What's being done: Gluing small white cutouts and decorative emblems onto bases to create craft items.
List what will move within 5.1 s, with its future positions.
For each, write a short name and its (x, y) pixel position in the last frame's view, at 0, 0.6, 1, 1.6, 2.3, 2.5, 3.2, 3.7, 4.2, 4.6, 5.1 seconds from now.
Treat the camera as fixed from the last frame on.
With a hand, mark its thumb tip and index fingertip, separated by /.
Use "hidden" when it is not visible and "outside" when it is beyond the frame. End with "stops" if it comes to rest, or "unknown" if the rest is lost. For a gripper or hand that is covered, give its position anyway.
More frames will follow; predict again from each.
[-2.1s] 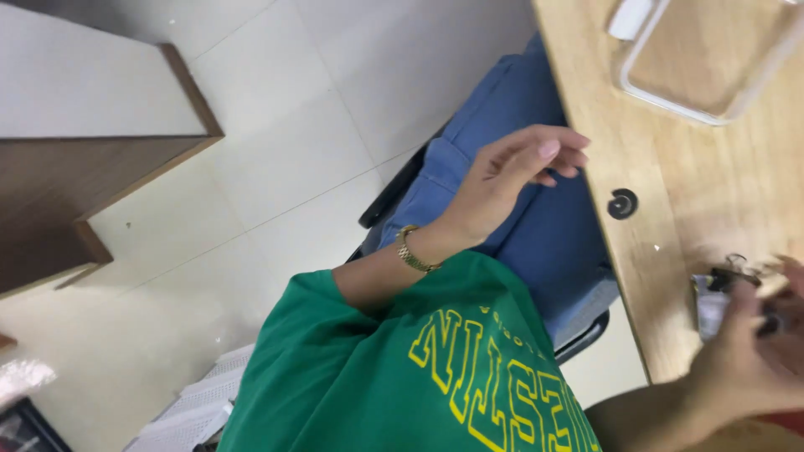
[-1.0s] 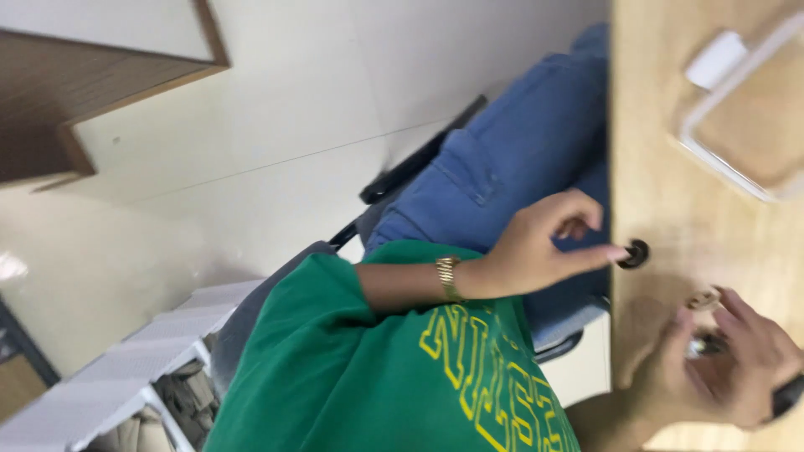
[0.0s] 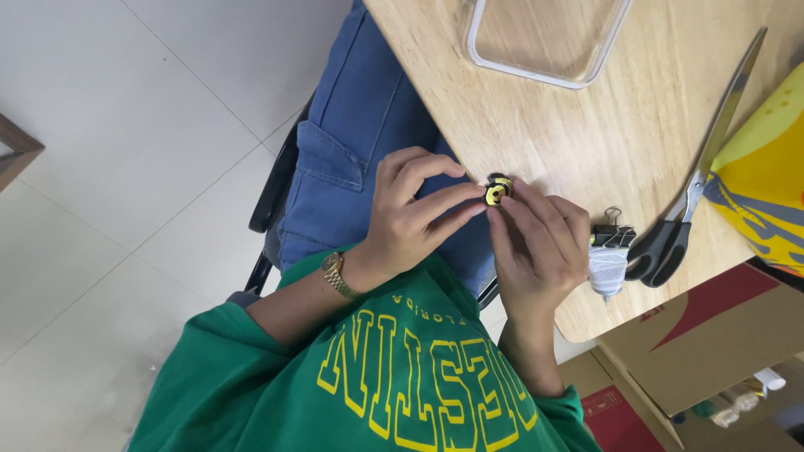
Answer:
black round cutout base with white back: (498, 183) (498, 188) (469, 206) (494, 262) (494, 299) (501, 312) (503, 313) (503, 311) (504, 309) (507, 315) (509, 327)
gold round emblem: (499, 192) (516, 197) (533, 216) (506, 293) (525, 318) (515, 328) (505, 338) (506, 328) (505, 325) (507, 325) (507, 335)
left hand: (483, 201)/(482, 187) (479, 196)/(449, 170) (472, 212)/(462, 190) (497, 278)/(506, 243) (484, 337)/(511, 275) (489, 353)/(520, 294) (487, 354)/(517, 302) (488, 353)/(516, 298) (488, 352)/(518, 295) (489, 354)/(518, 298) (490, 375)/(525, 328)
right hand: (493, 199)/(504, 197) (507, 207)/(524, 205) (516, 230)/(535, 225) (492, 312)/(511, 293) (511, 336)/(537, 324) (502, 338)/(528, 337) (496, 341)/(513, 345) (499, 341)/(513, 342) (501, 340)/(513, 340) (499, 342)/(514, 338) (545, 339)/(520, 312)

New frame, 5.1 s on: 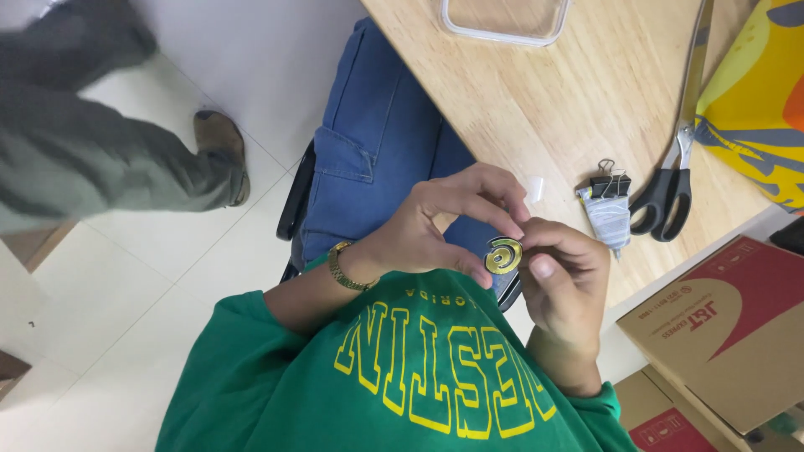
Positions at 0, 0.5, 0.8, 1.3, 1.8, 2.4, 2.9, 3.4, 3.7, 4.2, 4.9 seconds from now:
black round cutout base with white back: (505, 251) (522, 234) (520, 230) (534, 224) (526, 205) (525, 206) (523, 214) (522, 212) (521, 214) (520, 212) (509, 186)
gold round emblem: (502, 256) (519, 239) (516, 235) (531, 230) (524, 209) (521, 210) (519, 218) (519, 217) (518, 217) (516, 216) (506, 189)
left hand: (488, 288)/(514, 237) (500, 264)/(503, 216) (508, 244)/(506, 221) (512, 238)/(513, 223) (511, 219)/(511, 206) (510, 223)/(504, 217) (510, 225)/(505, 222) (518, 231)/(508, 226) (509, 230)/(508, 224) (505, 230)/(504, 227) (501, 207)/(499, 199)
right hand: (539, 258)/(517, 245) (527, 239)/(526, 236) (530, 236)/(532, 237) (556, 230)/(551, 220) (525, 221)/(523, 219) (523, 225)/(524, 210) (536, 213)/(541, 209) (539, 212)/(544, 209) (531, 215)/(533, 208) (543, 207)/(531, 207) (592, 201)/(586, 220)

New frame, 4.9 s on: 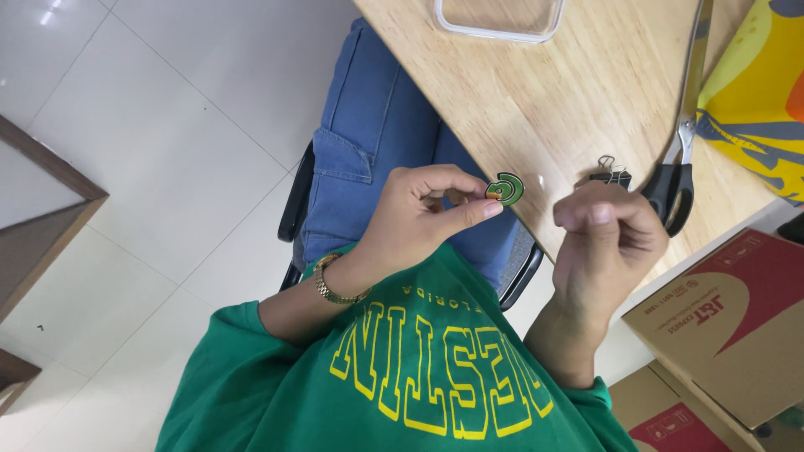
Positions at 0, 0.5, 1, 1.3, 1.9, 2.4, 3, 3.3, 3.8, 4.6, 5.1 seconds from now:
black round cutout base with white back: (506, 188) (509, 192) (477, 137) (473, 133) (479, 128) (476, 161) stops
gold round emblem: (504, 191) (506, 194) (475, 140) (470, 136) (477, 130) hidden hidden hidden hidden hidden hidden
small clear plastic disc: (534, 183) (534, 183) (534, 183) (534, 183) (534, 183) (521, 203) hidden hidden hidden (529, 172) (529, 172)
left hand: (499, 209)/(496, 201) (502, 208)/(498, 201) (473, 158)/(466, 155) (475, 151)/(462, 154) (473, 148)/(462, 141) (503, 200)/(503, 189) (421, 157)/(429, 118) (420, 164)/(434, 129) (419, 151)/(423, 134) (366, 135)/(366, 116) (203, 48)/(204, 37)
right hand: (591, 203)/(586, 221) (529, 191)/(526, 195) (485, 311)/(477, 312) (531, 294)/(530, 285) (524, 198)/(543, 189) (522, 203)/(522, 210) (539, 211)/(544, 217) (564, 210)/(566, 207) (565, 209)/(568, 205) (559, 180)/(554, 179) (368, 82)/(367, 80)

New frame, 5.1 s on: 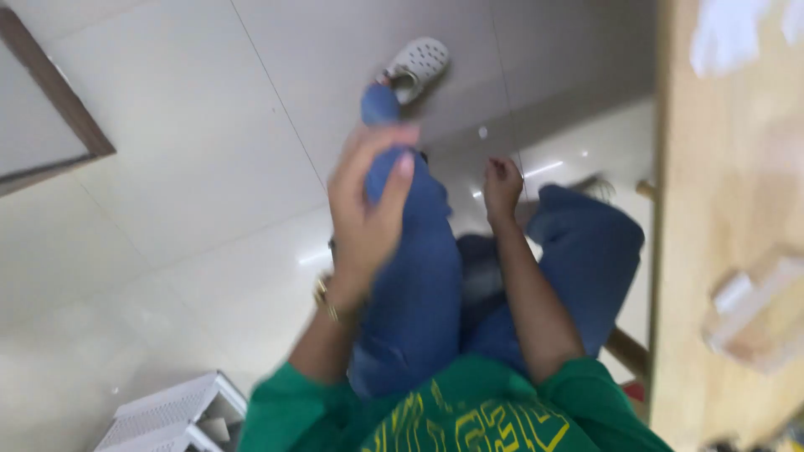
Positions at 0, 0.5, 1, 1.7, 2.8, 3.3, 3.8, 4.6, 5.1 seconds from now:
black round cutout base with white back: outside outside (491, 111) (509, 87) outside (699, 434) (678, 415) (655, 432) outside
gold round emblem: hidden hidden hidden hidden outside (696, 433) (674, 417) (652, 431) outside
left hand: (408, 164)/(417, 146) (435, 94)/(434, 83) (420, 53)/(415, 48) (516, 160)/(521, 150) outside (691, 434)/(679, 429) (670, 418)/(657, 408) (643, 437)/(632, 429) outside
right hand: (490, 165)/(490, 161) (466, 109)/(478, 106) (486, 110)/(493, 116) (507, 91)/(514, 90) outside outside outside outside outside

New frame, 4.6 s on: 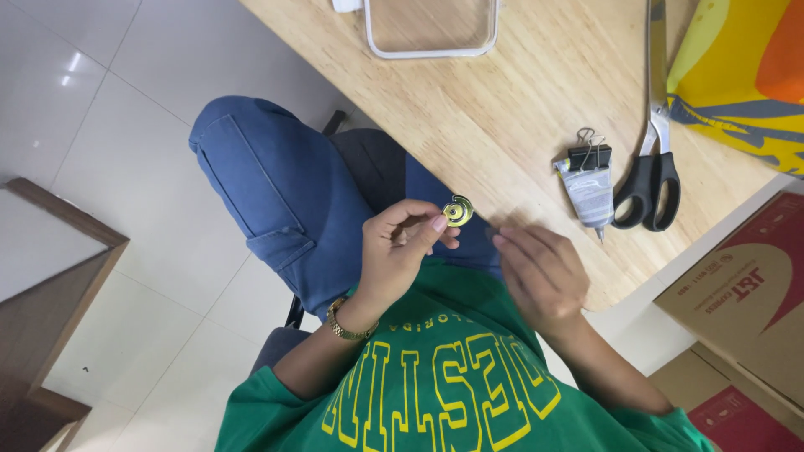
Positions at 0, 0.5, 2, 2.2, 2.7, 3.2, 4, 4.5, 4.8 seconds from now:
black round cutout base with white back: (459, 211) (480, 238) (495, 236) (497, 235) (497, 233) (525, 238) (464, 251) (452, 242) (446, 253)
gold round emblem: (456, 212) (478, 240) (493, 238) (494, 237) (496, 234) (525, 238) hidden hidden hidden
left hand: (445, 220)/(448, 222) (470, 246)/(471, 246) (482, 240)/(486, 239) (484, 238)/(490, 235) (479, 240)/(480, 231) (479, 174)/(468, 192) (455, 279)/(482, 224) (442, 252)/(473, 219) (437, 277)/(461, 226)
right hand: (500, 243)/(495, 240) (506, 237)/(514, 222) (494, 244)/(504, 217) (494, 242)/(507, 216) (487, 245)/(502, 214) (514, 242)/(530, 236) (488, 265)/(493, 249) (530, 278)/(521, 267) (513, 311)/(515, 304)

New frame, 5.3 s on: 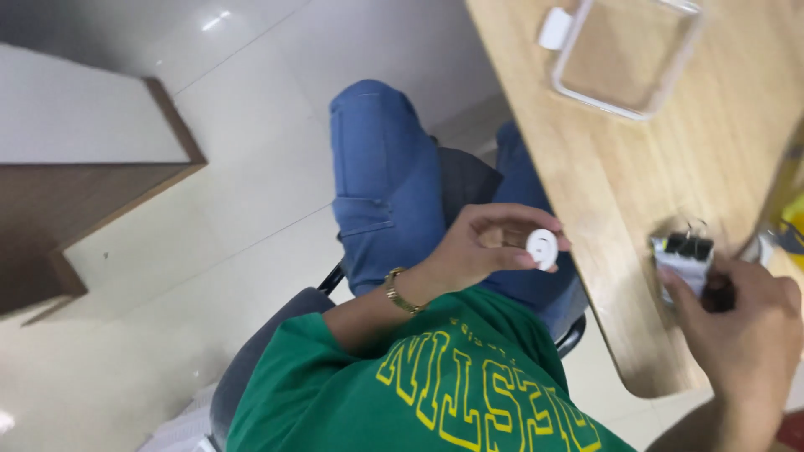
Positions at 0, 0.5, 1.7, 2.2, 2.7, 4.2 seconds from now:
black round cutout base with white back: (541, 249) (560, 267) (594, 309) (594, 309) (595, 312) (599, 324)
glue tube with black binder clip: (682, 269) (789, 284) (734, 336) (746, 332) (745, 332) (749, 323)
left hand: (533, 266)/(557, 228) (547, 286)/(577, 244) (584, 338)/(607, 287) (583, 340)/(607, 288) (584, 345)/(609, 291) (586, 351)/(613, 304)
right hand: (666, 276)/(709, 269) outside (750, 372)/(721, 329) (772, 370)/(739, 330) (762, 371)/(737, 332) (758, 366)/(740, 328)

